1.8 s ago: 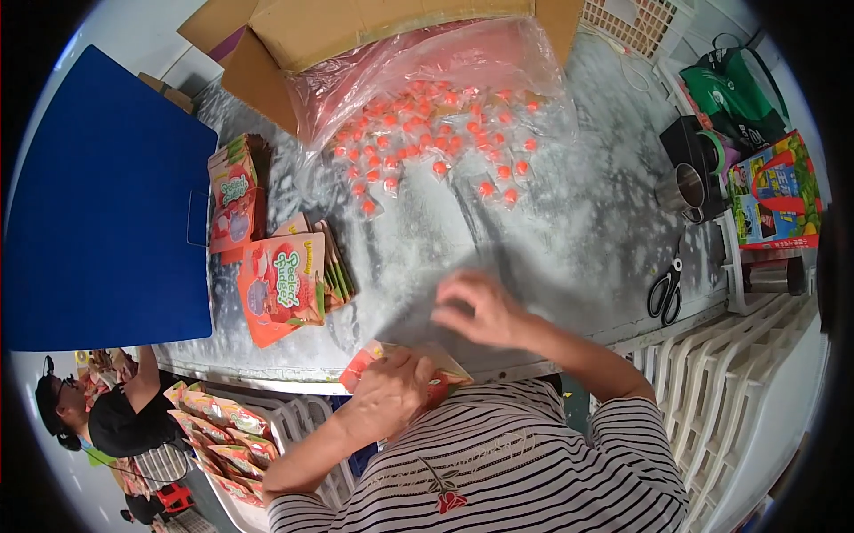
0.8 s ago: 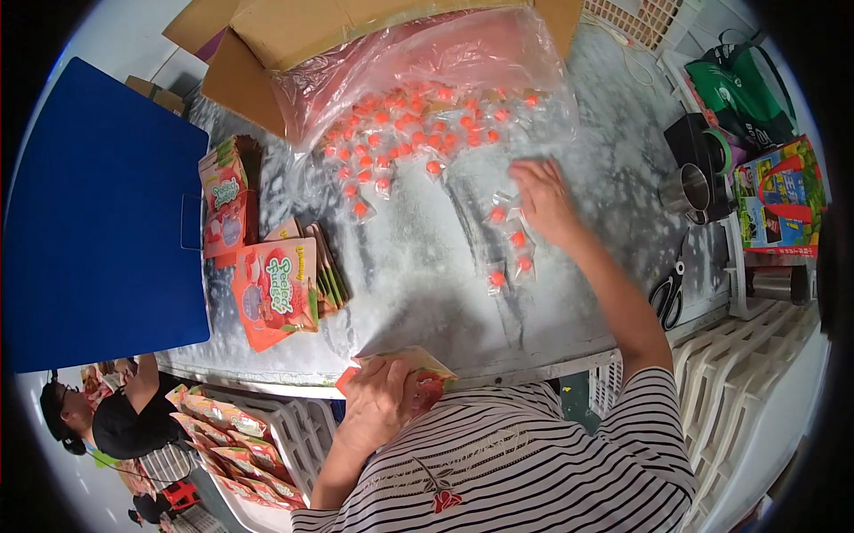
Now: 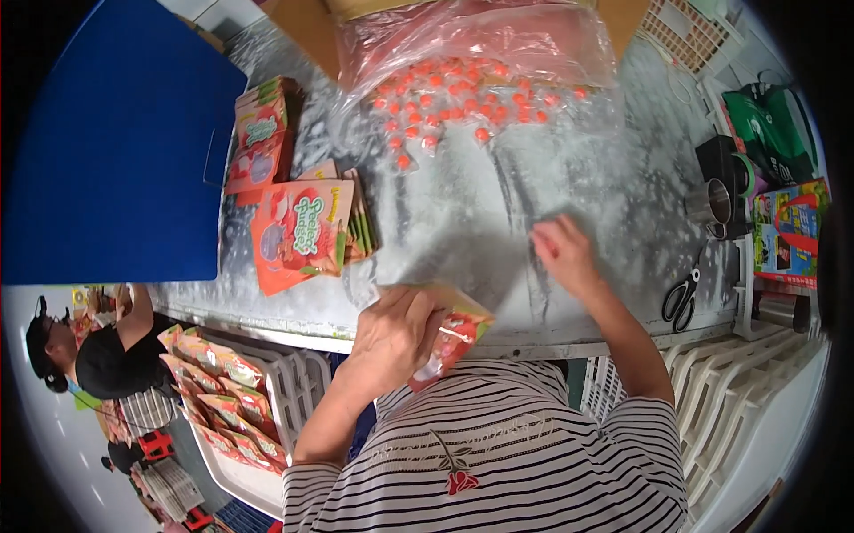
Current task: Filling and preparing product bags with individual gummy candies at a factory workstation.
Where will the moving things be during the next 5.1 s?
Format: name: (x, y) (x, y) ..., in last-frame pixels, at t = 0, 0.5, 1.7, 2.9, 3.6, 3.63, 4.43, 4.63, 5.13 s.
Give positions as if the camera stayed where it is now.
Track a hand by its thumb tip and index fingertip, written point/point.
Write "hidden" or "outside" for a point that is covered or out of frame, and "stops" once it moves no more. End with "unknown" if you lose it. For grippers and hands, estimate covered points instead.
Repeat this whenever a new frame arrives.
red Peeled Fudge pouch: (444, 330) (448, 325) (422, 296) (391, 306) (370, 326) (369, 328) (396, 325) (405, 313) (374, 309)
bunch of wrapped red gummies: (544, 245) (462, 264) hidden hidden hidden hidden hidden hidden hidden
bunch of wrapped red gummies: (528, 111) (528, 111) (528, 111) (523, 117) (505, 264) (505, 264) (501, 254) (493, 241) (413, 273)
left hand: (436, 317)/(437, 305) (463, 320)/(463, 307) (411, 301)/(411, 288) (374, 304)/(373, 290) (357, 328)/(354, 325) (352, 330)/(348, 327) (387, 333)/(383, 329) (415, 332)/(404, 331) (416, 330)/(415, 324)
right hand: (530, 238)/(533, 230) (449, 225)/(444, 225) (491, 285)/(479, 251) (510, 130)/(512, 110) (582, 228)/(580, 199) (580, 232)/(582, 201) (484, 260)/(485, 250) (482, 222)/(475, 218) (411, 283)/(400, 264)

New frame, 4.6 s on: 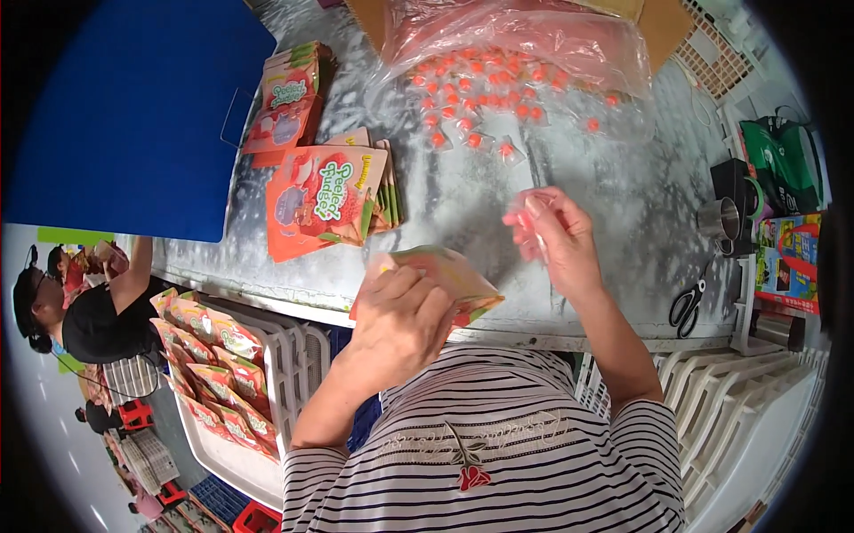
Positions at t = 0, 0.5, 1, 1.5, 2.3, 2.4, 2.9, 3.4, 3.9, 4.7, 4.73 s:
red Peeled Fudge pouch: (440, 285) (410, 277) (418, 273) (422, 281) (425, 278) (424, 280) (423, 285) (426, 291) (438, 279) (401, 281) (400, 283)
bunch of wrapped red gummies: (528, 227) (452, 246) hidden hidden hidden hidden hidden hidden hidden hidden hidden
bunch of wrapped red gummies: (520, 113) (520, 113) (520, 113) (524, 107) (519, 163) (521, 182) (532, 224) (524, 236) (555, 212) (450, 259) (451, 263)
left hand: (448, 307)/(440, 304) (449, 305)/(453, 297) (442, 302)/(448, 294) (411, 290)/(412, 277) (418, 287)/(415, 275) (417, 289)/(416, 277) (416, 297)/(414, 287) (415, 302)/(418, 295) (451, 299)/(452, 292) (452, 315)/(455, 295) (450, 318)/(453, 297)
right hand: (525, 204)/(516, 201) (455, 253)/(444, 233) (466, 285)/(454, 273) (517, 129)/(516, 111) (505, 179)/(510, 156) (508, 193)/(511, 171) (571, 222)/(585, 182) (505, 249)/(503, 220) (559, 178)/(551, 192) (462, 261)/(449, 242) (463, 262)/(450, 243)

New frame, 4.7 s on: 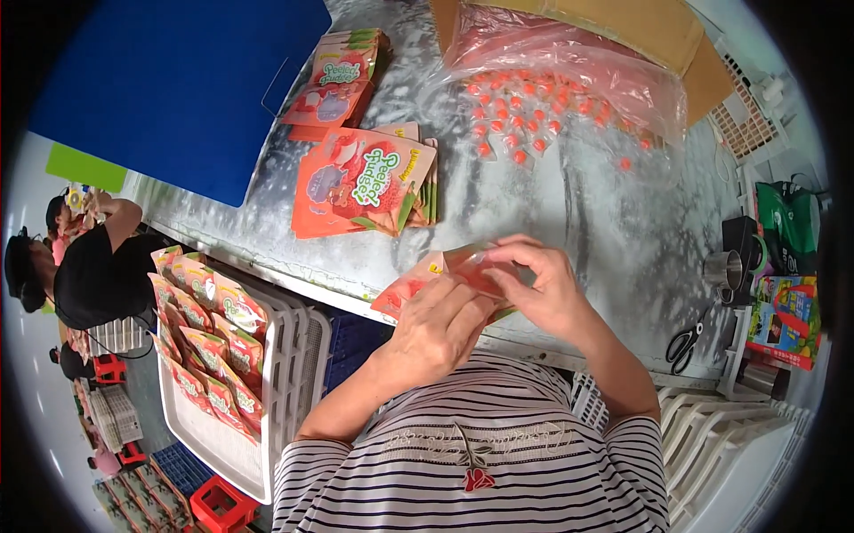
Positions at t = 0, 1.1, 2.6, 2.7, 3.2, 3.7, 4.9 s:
red Peeled Fudge pouch: (435, 278) (501, 299) (480, 307) (479, 300) (474, 295) (471, 298) (506, 288)
left hand: (478, 320)/(488, 299) (486, 325)/(489, 277) (460, 281)/(476, 284) (449, 275)/(463, 282) (432, 252)/(444, 272) (447, 263)/(453, 271) (471, 258)/(443, 222)
right hand: (497, 268)/(488, 248) (541, 332)/(535, 327) (518, 291)/(531, 250) (532, 270)/(561, 230) (520, 264)/(509, 264) (503, 268)/(499, 268) (546, 255)/(538, 239)

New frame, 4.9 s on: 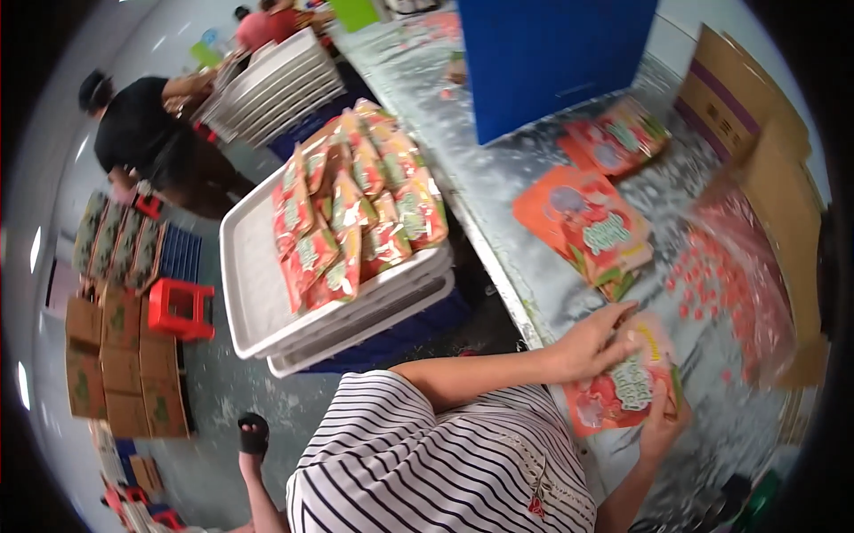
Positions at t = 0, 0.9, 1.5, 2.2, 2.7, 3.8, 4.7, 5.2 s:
red Peeled Fudge pouch: (623, 382) (285, 264) (304, 278) stops
red Peeled Fudge pouch: (590, 224) (590, 224) (590, 224) (600, 236) (600, 327) (593, 345) (551, 340) (545, 329)
left hand: (632, 344)/(631, 306) (327, 282)/(286, 254) (459, 258)/(440, 213) (578, 289)/(594, 263) (579, 389)/(631, 385) (552, 365)/(566, 372) (577, 329)/(585, 323) (565, 327)/(572, 319)
right hand: (656, 384)/(659, 370) (499, 309)/(493, 298) (614, 350)/(607, 347) (606, 347)/(597, 341) (605, 372)/(604, 366) (574, 369)/(577, 379) (678, 356)/(695, 356) (723, 318)/(727, 318)

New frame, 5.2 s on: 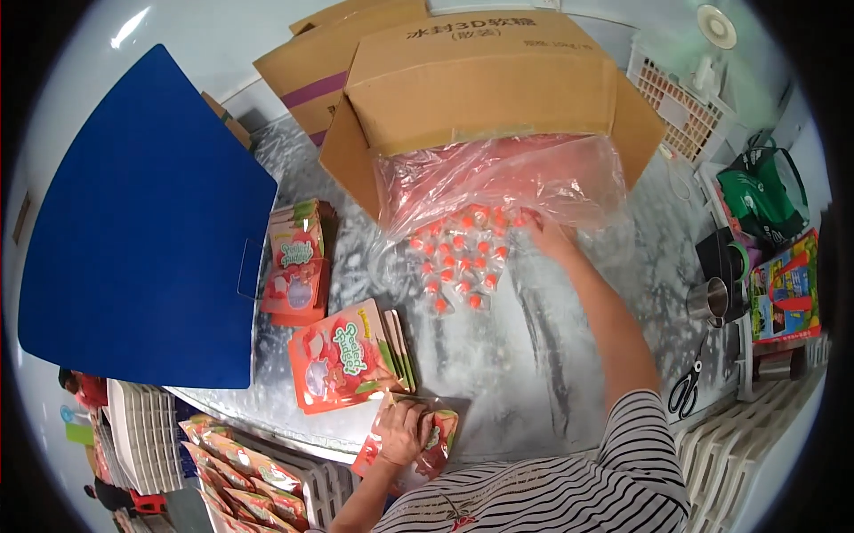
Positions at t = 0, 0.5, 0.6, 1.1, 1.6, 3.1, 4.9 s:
red Peeled Fudge pouch: (416, 437) (414, 441) (415, 445) (410, 442) (412, 448) (457, 449) (436, 468)
bunch of wrapped red gummies: hidden hidden hidden (564, 348) (565, 361) (570, 382) hidden
left hand: (427, 417)/(423, 409) (434, 413)/(431, 404) (436, 416)/(431, 406) (433, 409)/(430, 402) (425, 408)/(424, 399) (476, 422)/(473, 415) (500, 468)/(496, 465)
right hand: (525, 218)/(530, 209) (489, 220)/(501, 210) (491, 236)/(502, 218) (576, 332)/(577, 312) (595, 348)/(596, 327) (560, 376)/(564, 370) (496, 436)/(499, 433)

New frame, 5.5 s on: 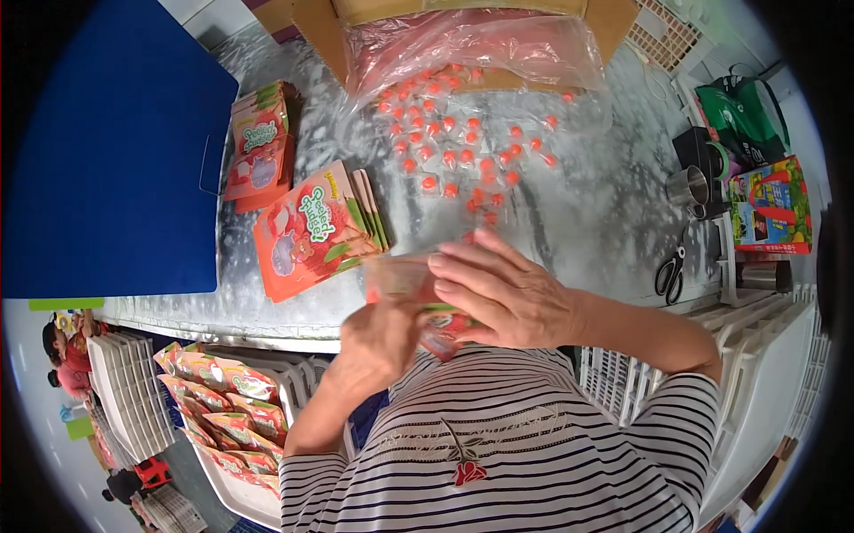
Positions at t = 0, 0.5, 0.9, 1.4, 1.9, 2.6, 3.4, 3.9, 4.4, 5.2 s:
red Peeled Fudge pouch: (424, 306) (380, 302) (373, 302) (439, 298) (441, 301) (420, 295) (366, 246) (344, 281) (392, 208) (405, 269)
bunch of wrapped red gummies: (484, 209) (484, 209) (489, 218) (515, 248) (526, 230) hidden hidden hidden hidden hidden
left hand: (424, 320)/(415, 306) (322, 294)/(319, 281) (357, 304)/(352, 307) (432, 308)/(427, 306) (451, 314)/(438, 312) (492, 301)/(482, 292) (428, 278)/(412, 272) (406, 291)/(401, 289) (388, 283)/(391, 284) (433, 314)/(417, 315)
right hand: (457, 336)/(435, 271) (461, 328)/(462, 298) (460, 242)/(466, 205) (507, 270)/(503, 253) (525, 222)/(520, 209) (483, 253)/(466, 235) (404, 168)/(400, 173) unknown

